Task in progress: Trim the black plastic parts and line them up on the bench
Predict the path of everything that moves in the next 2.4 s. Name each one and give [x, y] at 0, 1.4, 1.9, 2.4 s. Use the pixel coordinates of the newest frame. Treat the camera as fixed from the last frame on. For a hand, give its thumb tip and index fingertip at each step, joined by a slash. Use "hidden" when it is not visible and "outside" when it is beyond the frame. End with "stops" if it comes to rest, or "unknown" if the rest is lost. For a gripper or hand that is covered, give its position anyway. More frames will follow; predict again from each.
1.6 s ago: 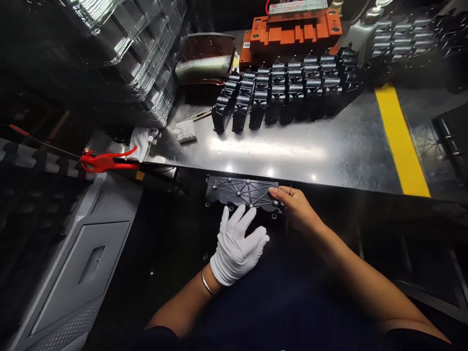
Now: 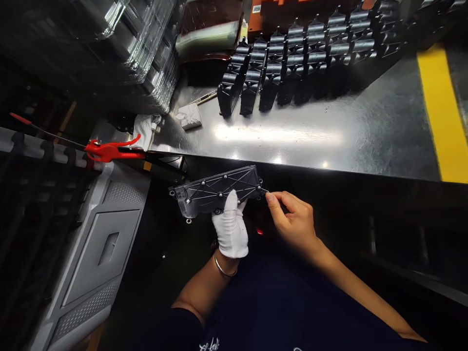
black plastic housing: [218, 192] [226, 207] [229, 214] [232, 222]
slim trimming knife: [273, 195] [255, 212] [256, 207] [262, 211]
right hand: [269, 196]/[263, 202] [256, 212]/[251, 214] [253, 209]/[250, 209] [260, 213]/[256, 213]

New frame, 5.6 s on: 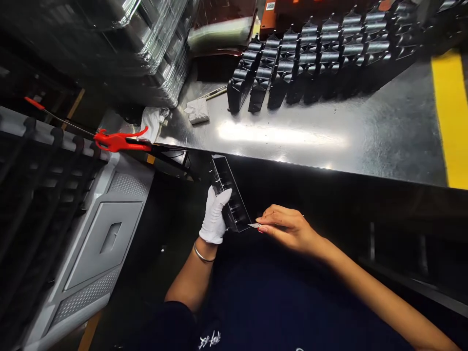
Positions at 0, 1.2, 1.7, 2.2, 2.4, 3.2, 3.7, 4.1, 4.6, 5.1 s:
black plastic housing: [229, 194] [237, 242] [246, 223] [249, 213] [255, 206] [259, 214] [256, 215] [262, 232] [250, 213] [249, 227]
slim trimming knife: [275, 223] [302, 194] [285, 192] [296, 192] [302, 199] [317, 205] [318, 205] [316, 203] [311, 211] [303, 203]
left hand: [229, 190]/[228, 185] [237, 237]/[256, 237] [253, 225]/[258, 209] [256, 211]/[247, 197] [256, 221]/[242, 193] [265, 230]/[253, 201] [249, 221]/[247, 203] [249, 229]/[256, 214] [251, 220]/[248, 198] [254, 216]/[253, 203]
right hand: [263, 230]/[255, 225] [282, 210]/[273, 208] [276, 191]/[268, 193] [289, 193]/[276, 191] [282, 205]/[281, 199] [280, 219]/[305, 220] [298, 204]/[298, 215] [288, 204]/[294, 213] [296, 228]/[301, 225] [279, 222]/[286, 211]

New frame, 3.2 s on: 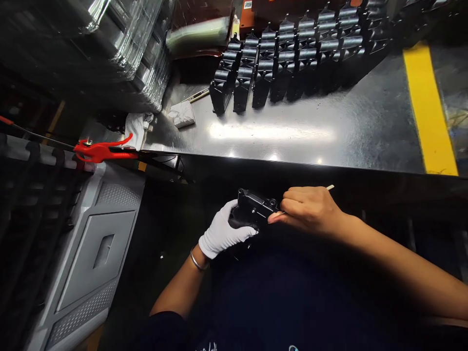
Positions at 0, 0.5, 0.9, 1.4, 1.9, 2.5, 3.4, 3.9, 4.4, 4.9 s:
black plastic housing: [251, 214] [247, 216] [252, 234] [241, 215] [241, 229] [244, 219] [245, 228] [245, 227] [250, 229] [246, 192]
slim trimming knife: [303, 202] [304, 202] [303, 200] [297, 210] [290, 201] [291, 203] [290, 204] [293, 203] [287, 221] [290, 195]
left hand: [256, 230]/[245, 202] [241, 222]/[237, 205] [241, 232]/[245, 216] [241, 222]/[238, 200] [244, 218]/[244, 203] [242, 225]/[242, 204] [244, 220]/[251, 210] [245, 220]/[251, 210] [246, 225]/[249, 208] [215, 196]/[204, 189]
right hand: [269, 219]/[294, 218] [285, 203]/[287, 214] [276, 203]/[284, 211] [283, 228]/[290, 223] [267, 223]/[275, 210] [268, 234]/[276, 214] [265, 233]/[277, 216] [266, 230]/[284, 218] [278, 241]/[297, 231] [267, 191]/[268, 194]

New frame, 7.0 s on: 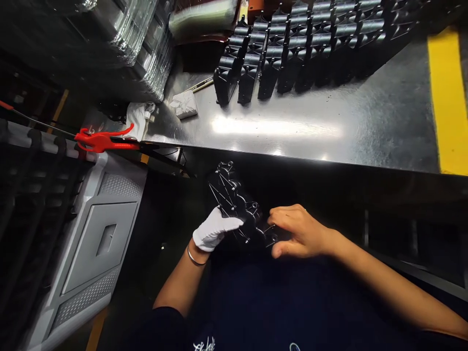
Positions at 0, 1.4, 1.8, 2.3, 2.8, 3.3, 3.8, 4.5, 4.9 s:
black plastic housing: [241, 209] [254, 205] [231, 201] [238, 205] [236, 209] [235, 206] [243, 212] [232, 195] [235, 197]
slim trimming knife: [282, 220] [308, 198] [287, 201] [279, 199] [285, 211] [285, 200] [299, 188] [283, 186] [282, 193]
left hand: [242, 220]/[244, 206] [238, 209]/[244, 213] [232, 198]/[235, 195] [233, 202]/[240, 191] [238, 217]/[240, 206] [237, 205]/[239, 199] [236, 208]/[242, 203] [226, 197]/[229, 185] [234, 199]/[241, 183]
right hand: [273, 256]/[279, 239] [280, 210]/[278, 187] [265, 201]/[258, 202] [258, 197]/[260, 204] [263, 248]/[274, 230] [262, 214]/[277, 216] [269, 201]/[276, 205] [279, 183]/[263, 193] [261, 191]/[256, 200]

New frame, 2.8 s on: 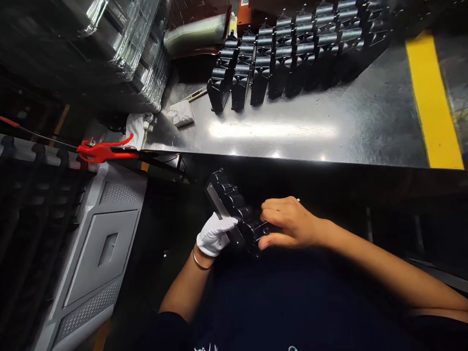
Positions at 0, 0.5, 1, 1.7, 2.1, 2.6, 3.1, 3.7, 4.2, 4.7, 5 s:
black plastic housing: [235, 212] [234, 209] [242, 214] [231, 198] [234, 200] [236, 204] [235, 205] [233, 213] [215, 203] [214, 205] [212, 207]
slim trimming knife: [282, 212] [282, 201] [294, 189] [279, 188] [278, 194] [278, 203] [277, 201] [276, 183] [271, 207] stops
left hand: [237, 220]/[239, 209] [236, 208]/[238, 202] [236, 211]/[241, 206] [225, 200]/[228, 188] [233, 202]/[239, 186] [234, 205]/[240, 189] [237, 206]/[240, 194] [239, 209]/[238, 217] [237, 210]/[232, 199] [241, 213]/[233, 200] [241, 216]/[233, 207]
right hand: [261, 249]/[272, 231] [260, 215]/[275, 217] [266, 203]/[274, 206] [275, 184]/[260, 195] [258, 193]/[254, 202] [270, 204]/[263, 207] [270, 203]/[263, 205] [269, 177]/[262, 186] [261, 206]/[258, 220] [264, 209]/[263, 223] [263, 206]/[266, 223]

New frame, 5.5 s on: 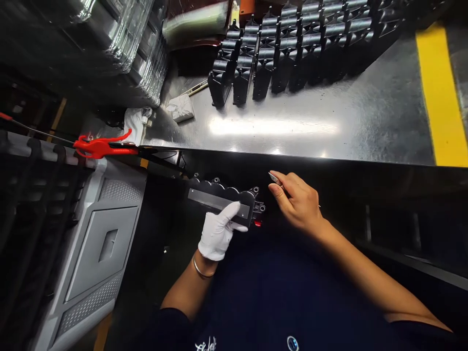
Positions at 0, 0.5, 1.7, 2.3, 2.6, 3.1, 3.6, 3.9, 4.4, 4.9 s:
black plastic housing: [223, 203] [221, 201] [239, 204] [248, 208] [256, 203] [251, 225] [251, 227] [252, 227] [252, 231] [253, 233]
slim trimming knife: [291, 191] [292, 205] [302, 203] [293, 203] [283, 205] [277, 201] [287, 211] [276, 213] [276, 224] [277, 222]
left hand: [238, 203]/[239, 202] [241, 203]/[239, 195] [249, 208]/[254, 205] [242, 202]/[251, 204] [247, 209]/[247, 205] [253, 207]/[246, 217] [254, 208]/[247, 219] [254, 207]/[246, 219] [256, 210]/[247, 221] [256, 212]/[247, 222]
right hand: [270, 186]/[265, 177] [265, 199]/[267, 208] [272, 218]/[285, 224] [270, 230]/[255, 210] [260, 216]/[256, 188] [271, 204]/[260, 204] [272, 210]/[261, 208] [272, 210]/[258, 210] [275, 225]/[256, 211] [272, 222]/[257, 216]

